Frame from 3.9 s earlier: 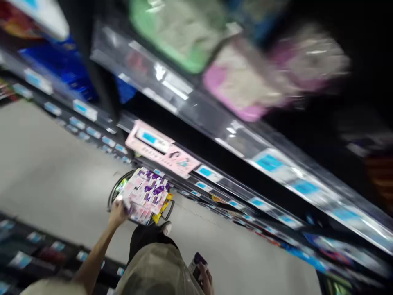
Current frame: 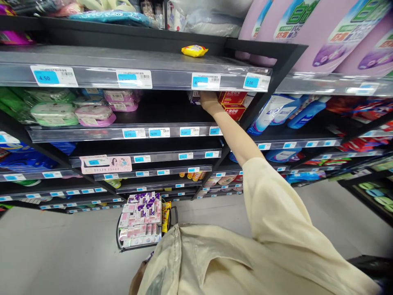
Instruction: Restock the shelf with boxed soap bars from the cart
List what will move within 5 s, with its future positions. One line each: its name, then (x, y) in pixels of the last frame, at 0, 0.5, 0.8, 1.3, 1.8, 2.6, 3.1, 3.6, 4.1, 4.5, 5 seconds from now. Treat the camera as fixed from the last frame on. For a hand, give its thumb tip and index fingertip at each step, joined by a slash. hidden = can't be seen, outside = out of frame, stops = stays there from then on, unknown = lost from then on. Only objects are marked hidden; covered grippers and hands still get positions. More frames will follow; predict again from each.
purple and white Lux soap box: hidden (144, 236) (152, 221) (168, 193) (159, 202) (158, 214) (156, 218) (167, 214) (192, 206) (200, 137) (210, 106)

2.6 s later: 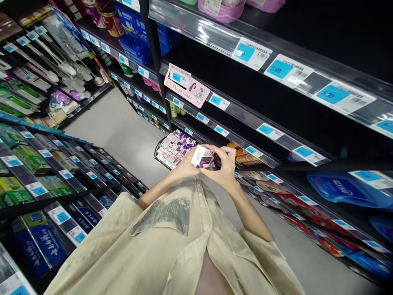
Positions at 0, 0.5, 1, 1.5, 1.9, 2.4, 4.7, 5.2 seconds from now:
purple and white Lux soap box: (206, 158) (204, 160) (214, 165) (242, 180) outside outside outside outside
left hand: (210, 167)/(209, 149) (207, 175)/(206, 144) (213, 185)/(217, 151) (243, 185)/(244, 170) (372, 121)/(382, 84) outside outside outside
right hand: (200, 162)/(213, 145) (199, 172)/(216, 149) (212, 175)/(227, 162) (244, 192)/(254, 192) (283, 217)/(282, 212) (254, 220)/(248, 215) outside unknown

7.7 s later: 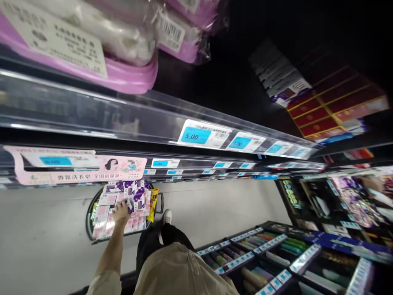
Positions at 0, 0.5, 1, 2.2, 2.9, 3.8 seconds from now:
purple and white Lux soap box: (127, 206) (123, 247) (155, 226) (253, 208) (254, 215) (349, 150)
left hand: (130, 213)/(124, 203) (130, 251)/(126, 246) (161, 232)/(156, 224) (258, 220)/(242, 210) (258, 227)/(237, 211) (368, 170)/(359, 134)

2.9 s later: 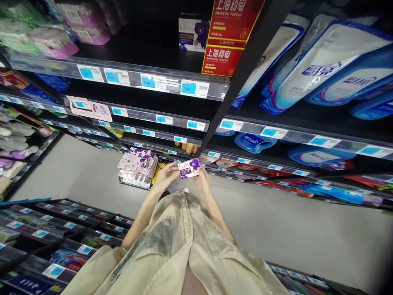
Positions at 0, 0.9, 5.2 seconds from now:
purple and white Lux soap box: (189, 168) (155, 62) hidden
left hand: (180, 171)/(179, 163) (144, 68)/(135, 45) (142, 167)/(145, 167)
right hand: (197, 166)/(194, 167) (207, 178)/(202, 176) (158, 176)/(166, 180)

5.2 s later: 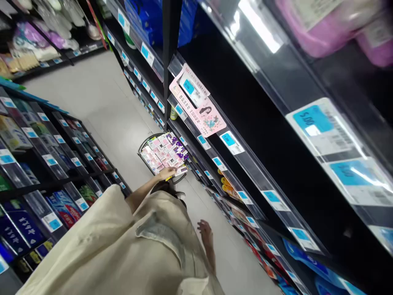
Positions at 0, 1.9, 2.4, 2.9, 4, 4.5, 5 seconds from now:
purple and white Lux soap box: (179, 171) (208, 211) (212, 210) (204, 211) hidden outside outside
left hand: (176, 173)/(176, 171) (205, 223)/(221, 227) (194, 214)/(200, 216) (196, 211)/(209, 208) unknown
right hand: (197, 217)/(197, 220) (199, 206)/(197, 198) unknown

